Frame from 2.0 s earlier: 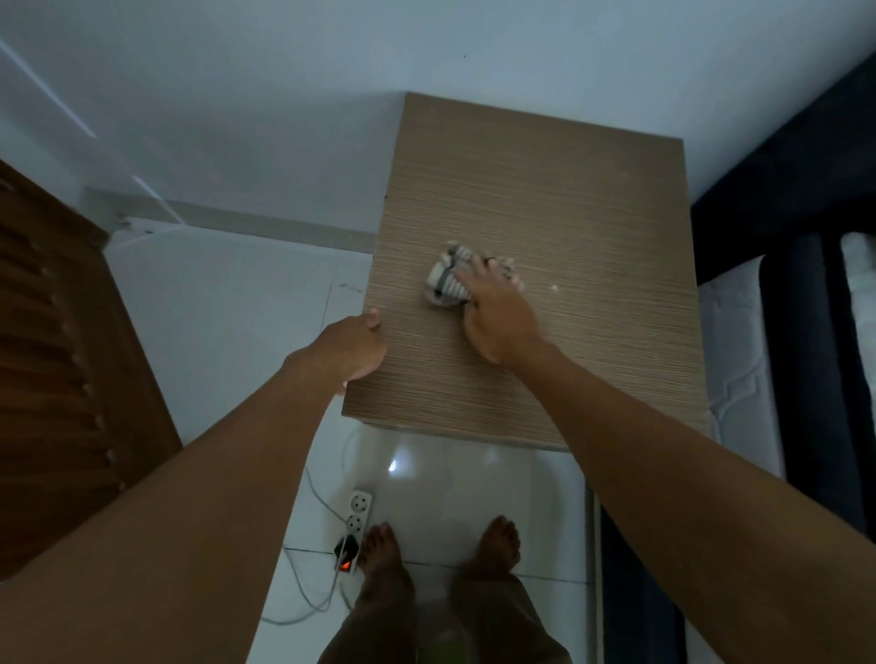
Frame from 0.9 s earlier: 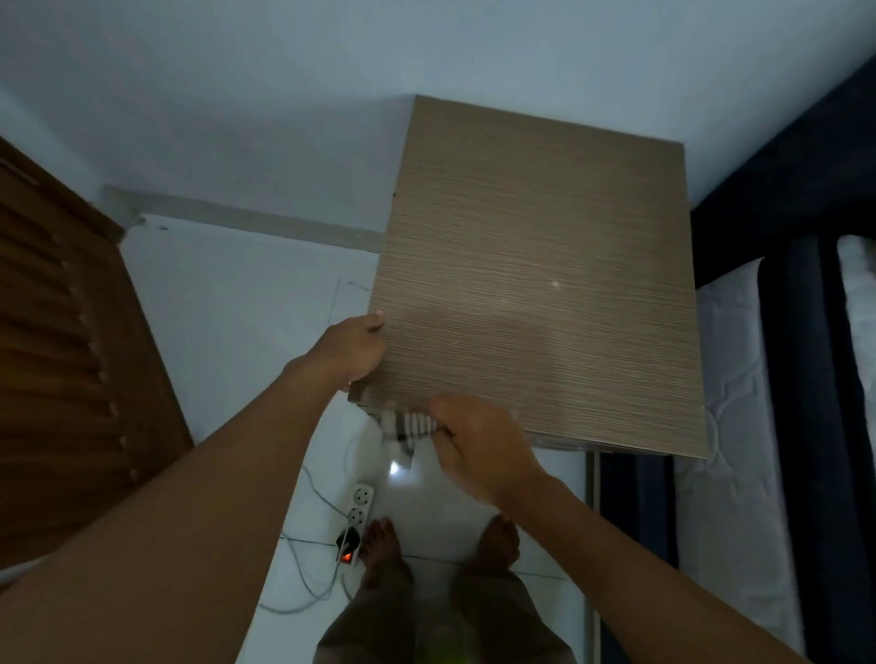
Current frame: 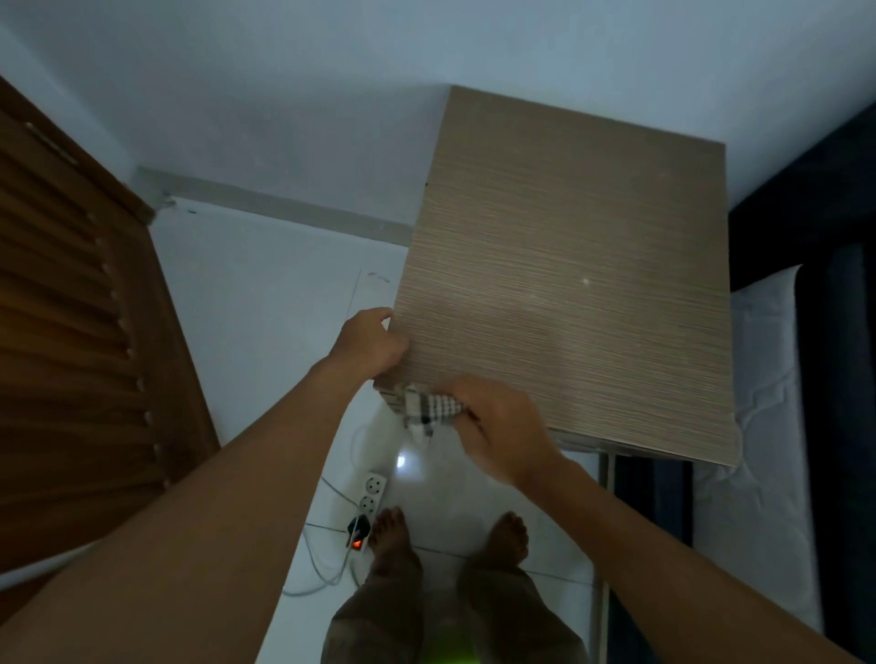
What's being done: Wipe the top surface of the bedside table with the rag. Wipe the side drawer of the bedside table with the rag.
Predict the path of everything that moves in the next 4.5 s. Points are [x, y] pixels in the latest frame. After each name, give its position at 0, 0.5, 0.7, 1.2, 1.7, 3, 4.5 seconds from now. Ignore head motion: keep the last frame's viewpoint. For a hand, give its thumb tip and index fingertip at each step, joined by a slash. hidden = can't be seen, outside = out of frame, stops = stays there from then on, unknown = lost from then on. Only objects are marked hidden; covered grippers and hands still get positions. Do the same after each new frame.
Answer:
checkered rag: [430, 408] [493, 281] [499, 265] [501, 277] [513, 386] [642, 462] [393, 414]
left hand: [407, 328]/[408, 314] [449, 308]/[419, 266] [454, 301]/[420, 248] [449, 296]/[431, 259] [432, 337]/[406, 308] [385, 401]/[387, 377] [357, 392]/[389, 388]
right hand: [455, 404]/[435, 394] [513, 280]/[490, 275] [522, 259]/[494, 250] [524, 272]/[496, 276] [531, 400]/[525, 371] [610, 458]/[655, 460] [402, 433]/[381, 411]

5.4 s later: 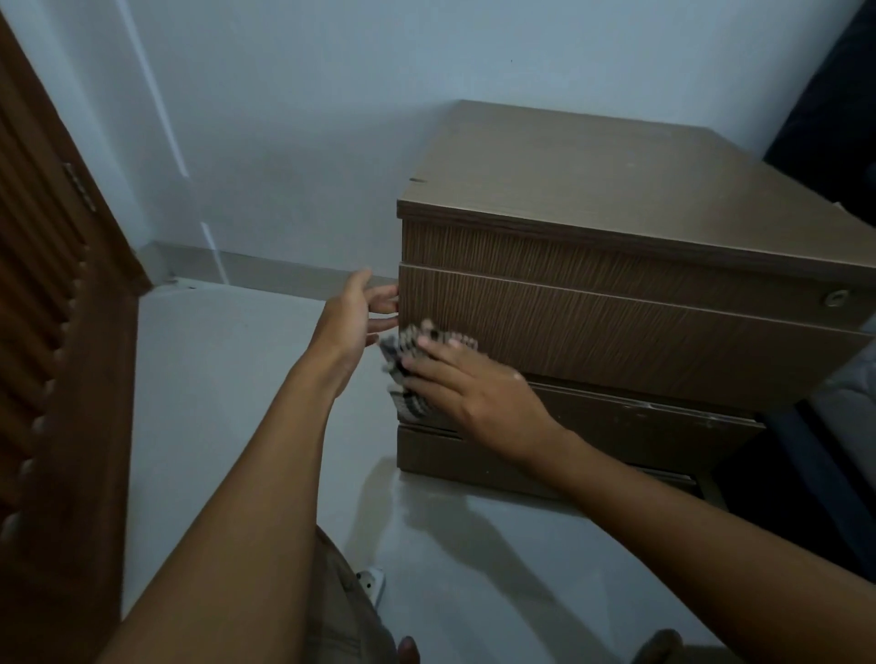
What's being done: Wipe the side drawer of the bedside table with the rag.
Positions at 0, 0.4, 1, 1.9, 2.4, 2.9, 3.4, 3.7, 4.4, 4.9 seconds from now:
checkered rag: [419, 364] [472, 383] [552, 354] [798, 397] [670, 344] [465, 310] [403, 403] [426, 267] [532, 288] [687, 316]
left hand: [365, 269]/[408, 289] [405, 284]/[416, 303] [471, 314]/[396, 281] [489, 312]/[403, 279] [447, 286]/[433, 291] [377, 257]/[412, 290] [387, 269]/[408, 303] [382, 279]/[404, 295] [443, 267]/[405, 291] [467, 270]/[395, 290]
right hand: [443, 392]/[412, 369] [488, 419]/[457, 402] [570, 391]/[534, 359] [759, 407]/[815, 402] [616, 362]/[675, 329] [451, 350]/[456, 294] [435, 420]/[405, 385] [456, 302]/[425, 269] [559, 311]/[535, 276] [709, 327]/[695, 292]

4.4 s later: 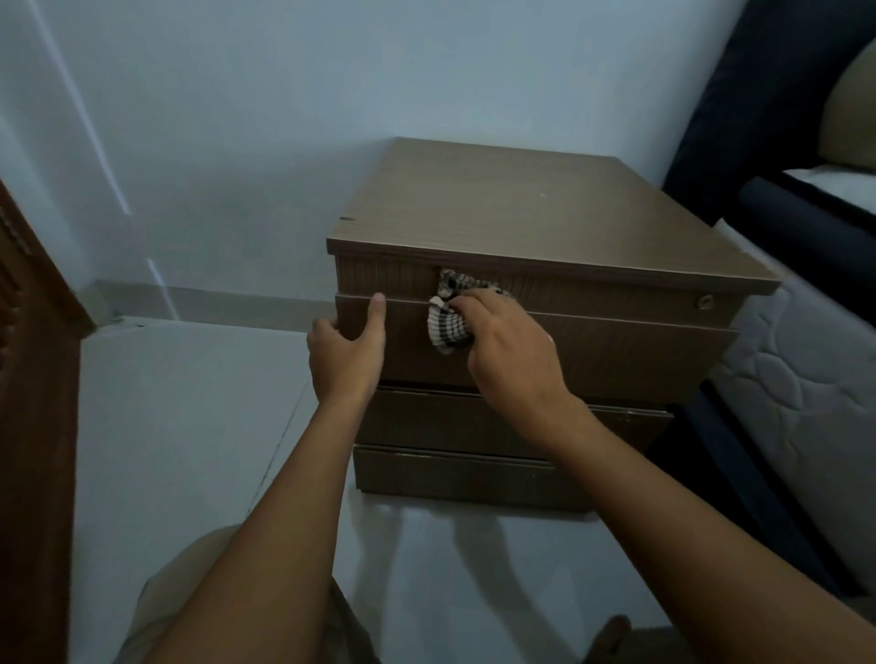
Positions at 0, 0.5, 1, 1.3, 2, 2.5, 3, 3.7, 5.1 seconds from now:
checkered rag: [456, 309] [589, 325] [727, 330] [698, 328] [695, 426] [625, 418] [522, 412] [404, 406] [363, 429]
left hand: [376, 295]/[347, 318] [399, 296]/[338, 317] [404, 296]/[335, 315] [405, 295]/[335, 313] [390, 354]/[352, 361] [344, 383]/[357, 403] [352, 394]/[359, 386] [340, 388]/[354, 388] [311, 375]/[354, 388]
right hand: [480, 328]/[458, 298] [607, 333]/[595, 304] [756, 359]/[749, 309] [713, 364]/[713, 312] [706, 462]/[710, 419] [638, 442]/[636, 404] [532, 427]/[531, 390] [411, 422]/[409, 384] [371, 459]/[347, 421]

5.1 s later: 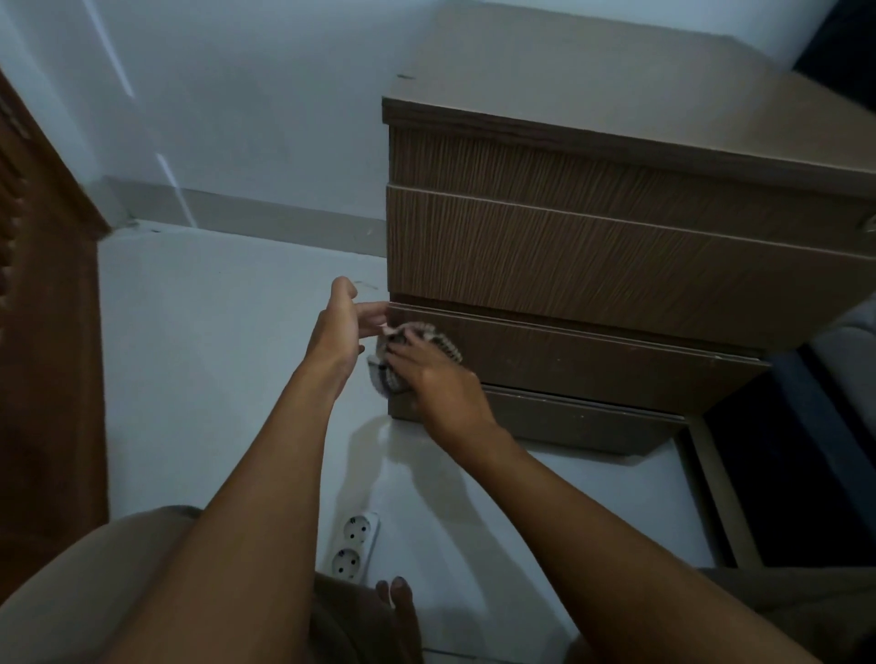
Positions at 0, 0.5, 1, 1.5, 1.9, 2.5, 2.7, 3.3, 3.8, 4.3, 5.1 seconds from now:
checkered rag: [407, 355] [667, 430] [748, 365] [736, 369] [611, 366] [627, 379] [724, 403] [633, 374] [497, 353] [401, 357] [412, 397]
left hand: [351, 289]/[399, 307] [408, 306]/[418, 321] [406, 304]/[417, 313] [406, 302]/[418, 321] [406, 301]/[416, 325] [406, 301]/[419, 321] [406, 301]/[417, 324] [403, 303]/[416, 323] [385, 305]/[400, 323] [382, 305]/[401, 322] [371, 305]/[402, 316]
right hand: [414, 388]/[389, 345] [674, 456]/[701, 439] [711, 386]/[756, 366] [742, 406]/[759, 358] [634, 400]/[620, 346] [653, 417]/[649, 361] [704, 435]/[753, 405] [596, 389]/[642, 365] [470, 379]/[505, 336] [406, 402]/[375, 345] [426, 407]/[403, 393]

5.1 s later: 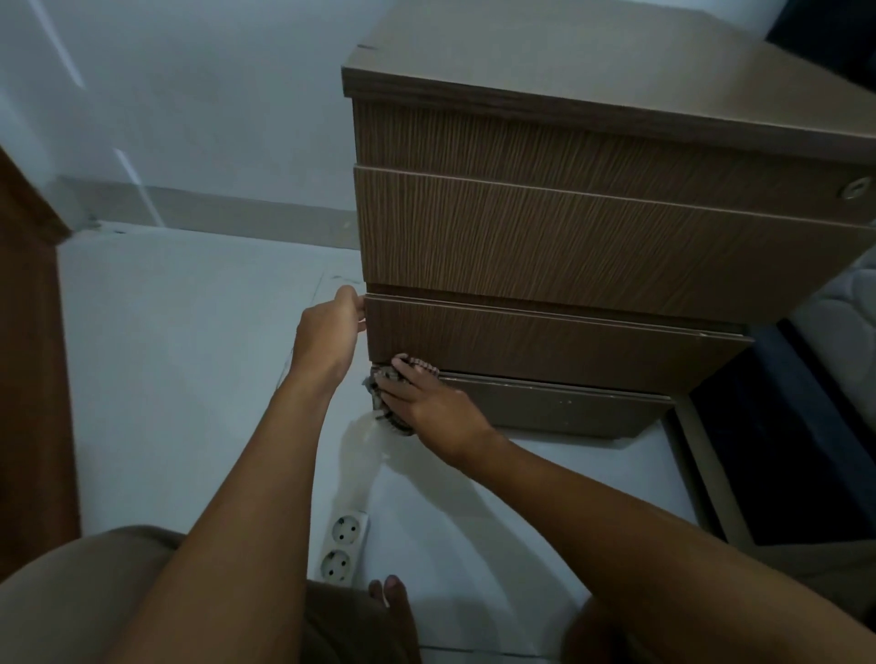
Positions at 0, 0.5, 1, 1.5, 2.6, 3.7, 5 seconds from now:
checkered rag: [394, 390] [432, 413] [637, 449] [670, 403] [499, 396] [383, 412] [659, 449]
left hand: [345, 296]/[380, 307] [346, 294]/[371, 313] [405, 340]/[379, 328] [396, 354]/[377, 347] [370, 367]/[380, 372] [344, 357]/[357, 360] [395, 364]/[384, 365]
right hand: [408, 400]/[384, 387] [465, 421]/[422, 395] [646, 458]/[663, 447] [652, 426]/[681, 396] [496, 424]/[503, 378] [401, 436]/[383, 389] [659, 460]/[671, 452]

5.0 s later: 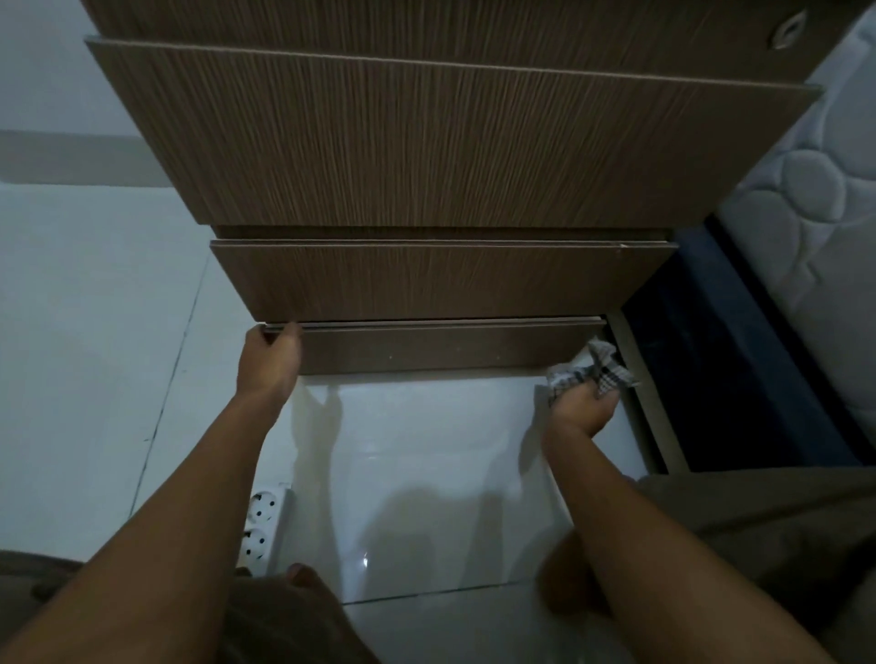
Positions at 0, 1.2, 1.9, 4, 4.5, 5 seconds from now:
checkered rag: [591, 372] [435, 355] [306, 382] [555, 383] [424, 364] [313, 373]
left hand: [288, 321]/[282, 324] [278, 324]/[285, 323] [267, 335]/[283, 336] [295, 323]/[288, 318] [267, 342]/[284, 334] [252, 336]/[275, 333]
right hand: [590, 384]/[603, 373] [414, 365]/[425, 353] [303, 391]/[292, 380] [558, 382]/[549, 378] [425, 369]/[422, 362] [300, 375]/[302, 356]

